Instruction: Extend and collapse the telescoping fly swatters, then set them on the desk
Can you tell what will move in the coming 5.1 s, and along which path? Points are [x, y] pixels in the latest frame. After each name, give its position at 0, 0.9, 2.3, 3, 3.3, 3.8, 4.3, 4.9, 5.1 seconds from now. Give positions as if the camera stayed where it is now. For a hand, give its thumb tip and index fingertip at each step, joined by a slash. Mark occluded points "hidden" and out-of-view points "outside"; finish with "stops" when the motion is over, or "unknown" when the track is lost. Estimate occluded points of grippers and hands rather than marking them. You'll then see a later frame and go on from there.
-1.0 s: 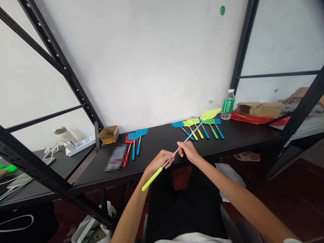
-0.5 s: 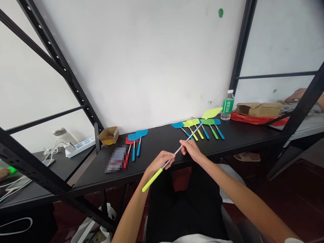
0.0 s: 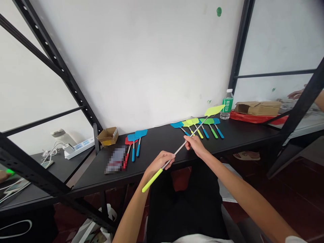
yellow-green telescoping fly swatter: [186, 141] [189, 141] [193, 134] [191, 136] [191, 136] [191, 137] [177, 143] stops
left hand: [175, 155]/[170, 165] [176, 156]/[171, 166] [161, 146]/[165, 148] [156, 145]/[156, 157] [156, 146]/[156, 158] [156, 146]/[156, 158] [160, 146]/[161, 157] stops
right hand: [183, 136]/[186, 146] [191, 132]/[194, 141] [195, 128]/[196, 136] [194, 130]/[195, 138] [194, 130]/[194, 139] [192, 132]/[191, 141] [180, 137]/[179, 150] [184, 134]/[184, 144] [184, 134]/[185, 143]

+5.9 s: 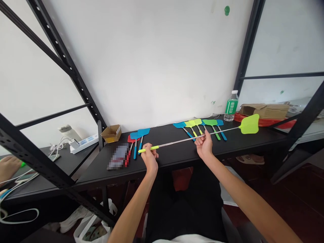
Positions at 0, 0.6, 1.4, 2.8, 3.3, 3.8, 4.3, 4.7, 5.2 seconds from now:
yellow-green telescoping fly swatter: [197, 137] [219, 136] [192, 122] [174, 113] [176, 122] [175, 131] stops
left hand: [150, 144]/[152, 147] [171, 149]/[171, 153] [172, 149]/[174, 160] [181, 161]/[175, 167] [180, 159]/[174, 166] [180, 161]/[179, 153] [178, 154]/[177, 162] stops
right hand: [206, 129]/[204, 140] [204, 130]/[200, 140] [176, 148]/[171, 148] [175, 151]/[171, 145] [175, 150]/[181, 161] [175, 160]/[186, 170] [175, 162]/[184, 171] [175, 159]/[182, 168] [174, 159]/[181, 168]

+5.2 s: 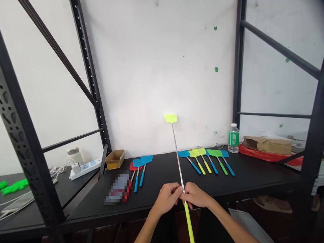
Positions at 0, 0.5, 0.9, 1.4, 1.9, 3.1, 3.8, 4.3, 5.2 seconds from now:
yellow-green telescoping fly swatter: [179, 162] [178, 162] [179, 163] [178, 166] [193, 162] [212, 164] [222, 171] [223, 173] [223, 174]
left hand: [182, 186]/[181, 197] [182, 186]/[183, 187] [182, 187]/[183, 184] [182, 186]/[183, 182] [185, 192]/[185, 185] [185, 193]/[182, 204] [176, 184]/[176, 191] [183, 188]/[177, 192] [180, 188]/[177, 191]
right hand: [179, 194]/[187, 208] [178, 194]/[180, 200] [177, 194]/[180, 197] [178, 192]/[180, 194] [182, 180]/[181, 186] [225, 149]/[219, 155] [259, 151]/[258, 159] [264, 152]/[265, 167] [261, 151]/[266, 168]

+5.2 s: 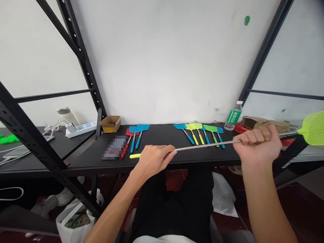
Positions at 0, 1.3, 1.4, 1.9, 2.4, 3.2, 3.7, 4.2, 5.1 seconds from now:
yellow-green telescoping fly swatter: [220, 144] [218, 143] [218, 143] [220, 143] [221, 144] [212, 145] [210, 144] [194, 145] [181, 140]
left hand: [174, 152]/[170, 155] [173, 151]/[171, 155] [173, 151]/[171, 154] [174, 151]/[172, 155] [178, 153]/[177, 156] [182, 155]/[180, 157] [188, 156]/[187, 156] [174, 151]/[172, 154] [162, 145]/[160, 151]
right hand: [269, 126]/[266, 142] [267, 125]/[263, 141] [267, 124]/[262, 141] [267, 125]/[262, 142] [260, 124]/[256, 142] [233, 127]/[231, 144] [217, 130]/[215, 148] [217, 129]/[221, 139] [227, 127]/[221, 123]

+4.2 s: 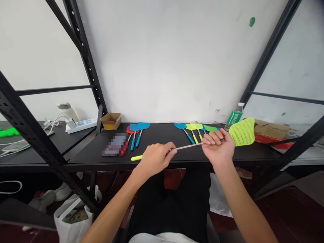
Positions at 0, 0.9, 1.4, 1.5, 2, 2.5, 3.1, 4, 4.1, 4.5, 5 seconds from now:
yellow-green telescoping fly swatter: [195, 144] [182, 139] [166, 139] [169, 142] [179, 148] [179, 145] [176, 146] [172, 149] stops
left hand: [175, 150]/[173, 153] [163, 143]/[160, 149] [148, 143]/[146, 148] [151, 145]/[148, 150] [160, 150]/[154, 151] [166, 149]/[154, 143] [170, 151]/[157, 145] [176, 154]/[164, 149] [177, 154]/[164, 150] [166, 147]/[160, 149] [164, 142]/[155, 154]
right hand: [219, 129]/[222, 140] [229, 127]/[222, 123] [250, 122]/[243, 116] [246, 125]/[238, 118] [242, 142]/[242, 134] [239, 137]/[232, 130] [227, 136]/[219, 133] [212, 139]/[201, 132] [212, 138]/[201, 132] [209, 138]/[199, 134] [208, 140]/[198, 137]

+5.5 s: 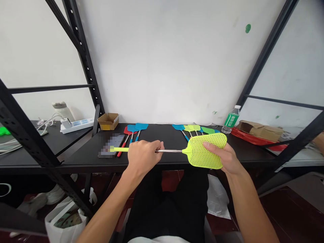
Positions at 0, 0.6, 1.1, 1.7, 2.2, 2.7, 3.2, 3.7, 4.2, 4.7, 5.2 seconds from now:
yellow-green telescoping fly swatter: [169, 151] [167, 151] [167, 153] [165, 154] [162, 154] [183, 143] [187, 142] [188, 145] [191, 146] [193, 147] [196, 138]
left hand: [160, 143]/[153, 155] [159, 146]/[157, 155] [161, 149]/[161, 156] [160, 154]/[163, 156] [160, 154]/[161, 157] [163, 148]/[159, 150] [163, 146]/[155, 152] [162, 145]/[150, 156] [171, 151]/[155, 159] [177, 154]/[163, 164] [176, 148]/[166, 161]
right hand: [203, 142]/[194, 138] [199, 143]/[192, 141] [194, 145]/[185, 142] [185, 147]/[177, 145] [184, 146]/[177, 144] [211, 134]/[210, 133] [217, 131]/[213, 131] [216, 130]/[212, 131] [215, 128]/[211, 132] [223, 123]/[211, 129] [226, 126]/[221, 136]

